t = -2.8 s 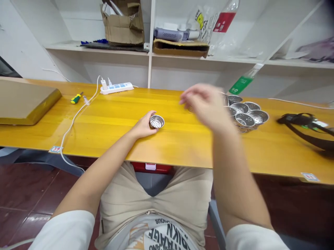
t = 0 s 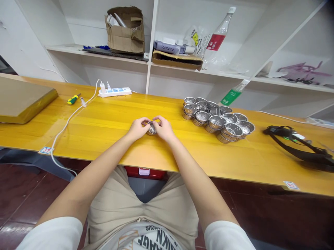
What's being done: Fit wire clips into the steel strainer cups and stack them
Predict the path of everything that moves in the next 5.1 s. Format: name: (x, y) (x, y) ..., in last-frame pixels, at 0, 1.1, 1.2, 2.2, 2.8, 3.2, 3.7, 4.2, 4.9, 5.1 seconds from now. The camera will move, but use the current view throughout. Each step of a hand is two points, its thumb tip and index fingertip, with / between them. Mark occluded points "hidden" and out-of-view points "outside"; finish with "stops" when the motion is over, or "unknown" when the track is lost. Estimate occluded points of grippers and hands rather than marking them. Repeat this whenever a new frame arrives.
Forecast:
small steel strainer cup: (151, 128) (151, 132) (150, 132) (141, 123) (128, 116) stops
small steel strainer cup: hidden hidden hidden (189, 109) (188, 109) (159, 108) (148, 126) (148, 126) (149, 129) (149, 130)
left hand: (149, 125)/(151, 123) (150, 127)/(151, 125) (149, 127)/(151, 125) (137, 119)/(138, 119) (125, 113)/(124, 109) (141, 123)/(138, 108) (148, 131)/(151, 120) (150, 129)/(151, 121) (152, 137)/(153, 122) (152, 139)/(154, 126)
right hand: (153, 122)/(152, 123) (154, 125)/(152, 126) (154, 125)/(152, 127) (166, 122)/(165, 123) (186, 113)/(188, 111) (161, 117)/(160, 115) (150, 128)/(149, 124) (145, 132)/(147, 133) (152, 125)/(150, 123) (152, 127)/(149, 126)

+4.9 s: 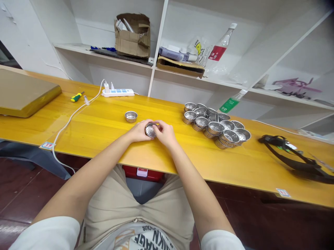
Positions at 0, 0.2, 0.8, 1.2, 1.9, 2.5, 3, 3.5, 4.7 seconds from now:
small steel strainer cup: (151, 130) (151, 131) (151, 130) (153, 130) (151, 128) (146, 123) (141, 118) (142, 118) (140, 116)
small steel strainer cup: (190, 117) (190, 117) (190, 117) (190, 117) (190, 117) (190, 117) (189, 116) (187, 110) (155, 129)
left hand: (153, 138)/(155, 124) (153, 141)/(155, 127) (149, 135)/(157, 123) (155, 138)/(158, 123) (154, 136)/(154, 122) (149, 127)/(144, 120) (143, 122)/(140, 117) (144, 124)/(142, 120) (152, 131)/(159, 123)
right hand: (154, 126)/(152, 125) (154, 128)/(150, 127) (154, 122)/(157, 131) (156, 124)/(162, 130) (163, 115)/(164, 127) (158, 131)/(158, 133) (190, 122)/(190, 117) (186, 116)/(185, 115) (152, 131)/(152, 132)

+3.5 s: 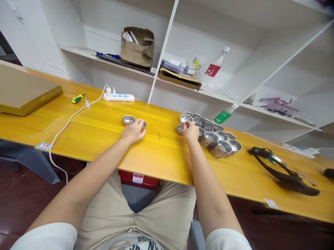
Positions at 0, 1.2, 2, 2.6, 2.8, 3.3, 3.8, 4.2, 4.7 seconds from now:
small steel strainer cup: (186, 119) (156, 135) (155, 135) (156, 136) (154, 133) (150, 132) (148, 132) (144, 128) (144, 128)
small steel strainer cup: (180, 129) (180, 129) (180, 129) (180, 129) (180, 129) (180, 129) (180, 129) (177, 120) (156, 127)
left hand: (144, 129)/(143, 126) (152, 137)/(159, 130) (152, 138)/(158, 129) (152, 139)/(159, 129) (149, 136)/(155, 125) (148, 137)/(150, 124) (147, 136)/(147, 125) (142, 136)/(144, 123) (150, 135)/(150, 119)
right hand: (184, 125)/(183, 124) (152, 137)/(152, 138) (157, 126)/(160, 138) (157, 129)/(163, 137) (161, 125)/(165, 136) (156, 137)/(159, 143) (171, 132)/(174, 125) (173, 129)/(176, 123) (155, 134)/(155, 131)

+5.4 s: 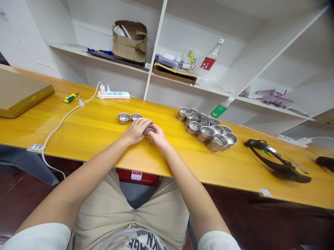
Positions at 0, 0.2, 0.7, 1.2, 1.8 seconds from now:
right hand: (147, 133)/(145, 127) (148, 131)/(148, 127) (146, 130)/(148, 128) (148, 129)/(150, 126) (152, 122)/(157, 133)

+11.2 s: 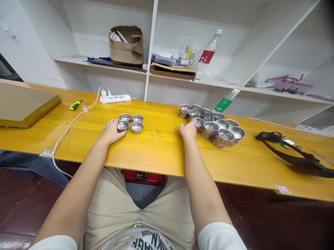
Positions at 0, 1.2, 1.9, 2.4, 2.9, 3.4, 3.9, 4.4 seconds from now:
small steel strainer cup: (197, 124) (148, 122) (150, 126) (151, 129) (151, 129) (145, 122) (137, 118) (140, 120)
left hand: (126, 131)/(121, 121) (148, 128)/(148, 112) (146, 130)/(154, 117) (152, 132)/(156, 120) (151, 132)/(156, 121) (147, 128)/(147, 114) (142, 122)/(136, 111) (144, 124)/(140, 113)
right hand: (182, 125)/(193, 120) (145, 129)/(147, 128) (150, 122)/(153, 129) (150, 120)/(160, 130) (151, 121)/(160, 129) (158, 117)/(162, 129) (156, 128)/(159, 133) (156, 130)/(157, 132)

